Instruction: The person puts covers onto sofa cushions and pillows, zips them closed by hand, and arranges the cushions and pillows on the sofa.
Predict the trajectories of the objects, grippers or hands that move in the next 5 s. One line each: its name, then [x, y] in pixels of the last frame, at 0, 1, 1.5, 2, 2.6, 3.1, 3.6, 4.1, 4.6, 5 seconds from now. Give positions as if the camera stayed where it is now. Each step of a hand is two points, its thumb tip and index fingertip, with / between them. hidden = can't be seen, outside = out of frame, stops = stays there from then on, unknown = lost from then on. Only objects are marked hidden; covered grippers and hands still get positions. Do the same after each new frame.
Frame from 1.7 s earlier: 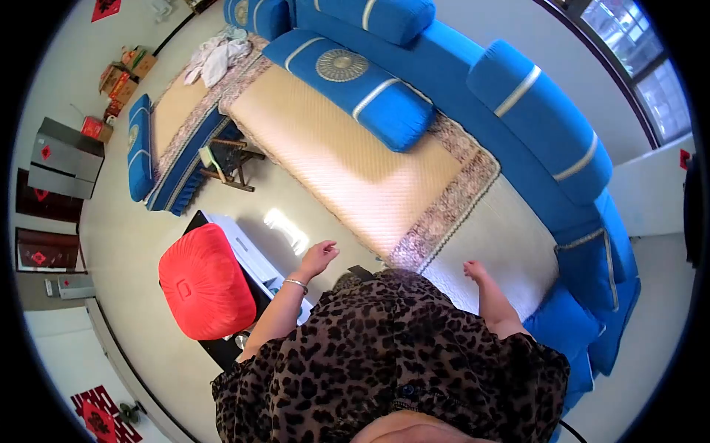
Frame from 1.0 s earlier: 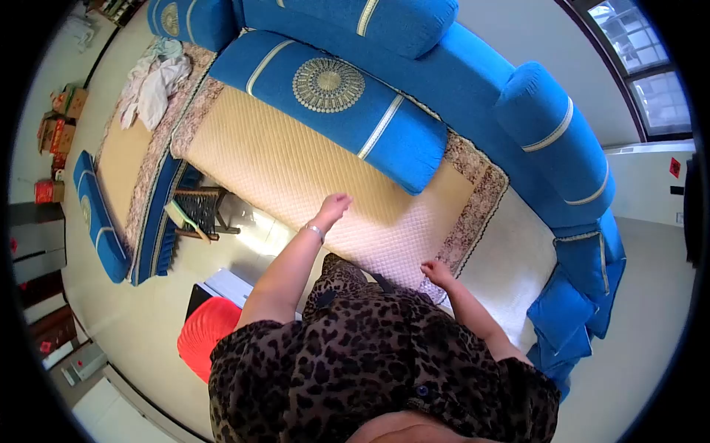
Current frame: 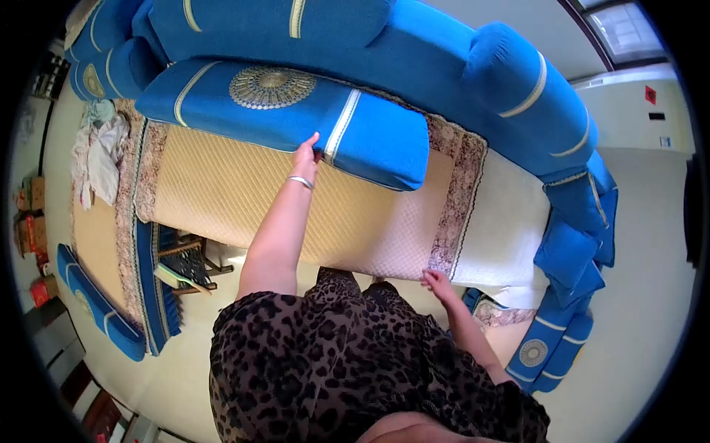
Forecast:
long blue sofa cushion with gold medallion: [284, 113] [590, 224] [519, 330] [483, 360] [456, 401] [493, 433] [444, 416] [261, 221] [307, 314] [435, 399]
left hand: [318, 133]/[311, 135] [512, 296]/[521, 303] outside unknown

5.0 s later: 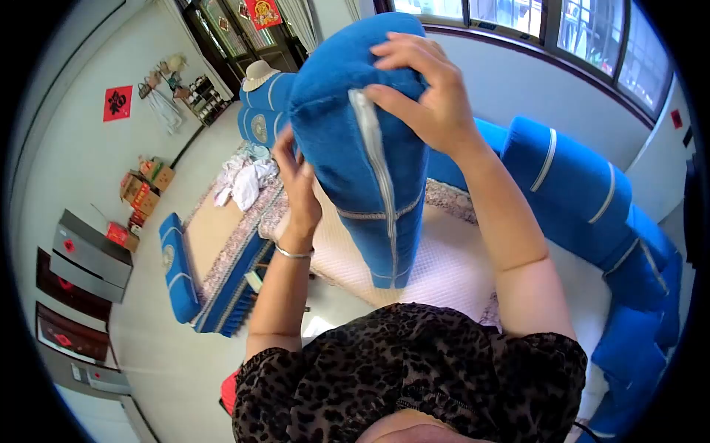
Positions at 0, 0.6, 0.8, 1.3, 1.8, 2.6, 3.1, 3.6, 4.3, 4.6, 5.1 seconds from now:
long blue sofa cushion with gold medallion: [369, 161] [451, 202] [463, 222] [472, 245] [480, 252] [477, 239] [475, 230] [425, 261] [421, 243] [421, 230] [386, 252]
left hand: [304, 159]/[297, 126] [416, 237]/[412, 209] [419, 265]/[417, 237] [447, 225]/[449, 196] [458, 185]/[467, 196] [382, 197]/[390, 216] [367, 205]/[379, 217] [357, 167]/[404, 149] [361, 117]/[380, 120] [324, 106]/[346, 101] [243, 143]/[292, 140]
right hand: [374, 91]/[387, 67] [626, 140]/[591, 146] [616, 150]/[605, 142] [619, 256]/[641, 226] [607, 309]/[647, 244] [549, 192]/[564, 183] [566, 114]/[557, 134] [463, 144]/[472, 169] [470, 106]/[466, 96] [561, 162]/[541, 164] [475, 174]/[473, 197]

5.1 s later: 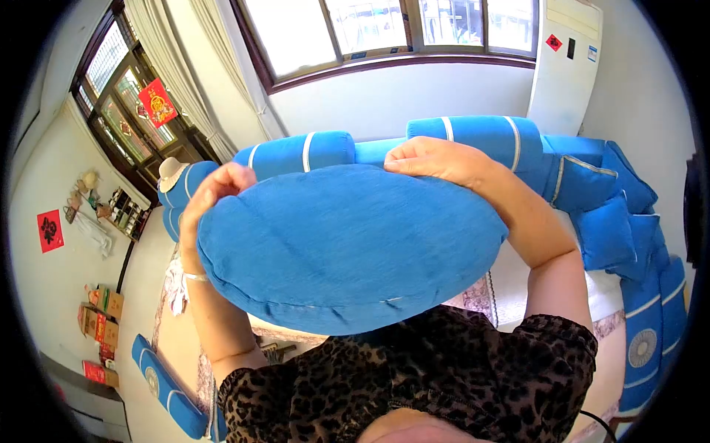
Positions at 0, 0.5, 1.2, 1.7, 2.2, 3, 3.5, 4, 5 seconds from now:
long blue sofa cushion with gold medallion: [349, 246] [339, 256] [309, 238] [312, 230] [252, 249] [268, 235] [294, 228] [286, 249] [281, 232]
left hand: [212, 201]/[246, 191] [270, 185]/[270, 192] [223, 185]/[236, 174] [244, 245]/[246, 239] [329, 239]/[310, 211] [391, 273]/[399, 249] [326, 186]/[320, 177] [299, 176]/[294, 167] [253, 194]/[248, 183]
right hand: [385, 164]/[393, 184] [335, 179]/[368, 182] [307, 142]/[315, 155] [276, 126]/[275, 133] [264, 162]/[242, 147] [240, 150]/[242, 155] [268, 129]/[272, 139] [295, 132]/[285, 139] [300, 225]/[297, 210]

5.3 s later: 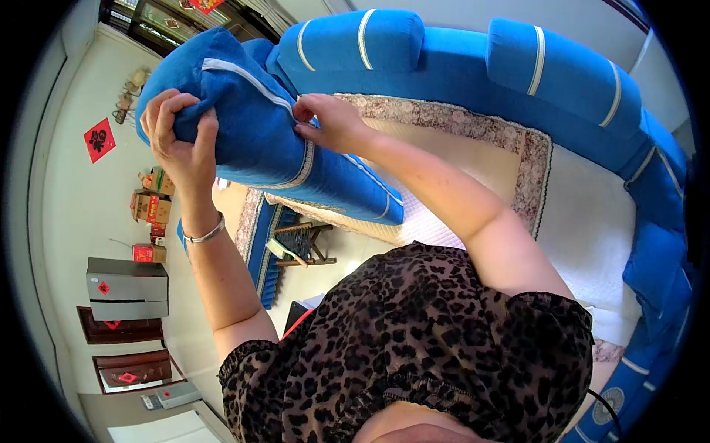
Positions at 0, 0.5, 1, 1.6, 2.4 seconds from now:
long blue sofa cushion with gold medallion: [268, 142] [271, 137] [272, 137] [246, 162] [258, 160]
left hand: [208, 112]/[195, 103] [202, 116]/[194, 106] [201, 111]/[193, 104] [210, 75]/[197, 65] [256, 114]/[226, 90]
right hand: [300, 130]/[299, 116] [325, 145]/[321, 127] [322, 151]/[326, 143] [258, 139]/[264, 60] [178, 77]/[186, 23]

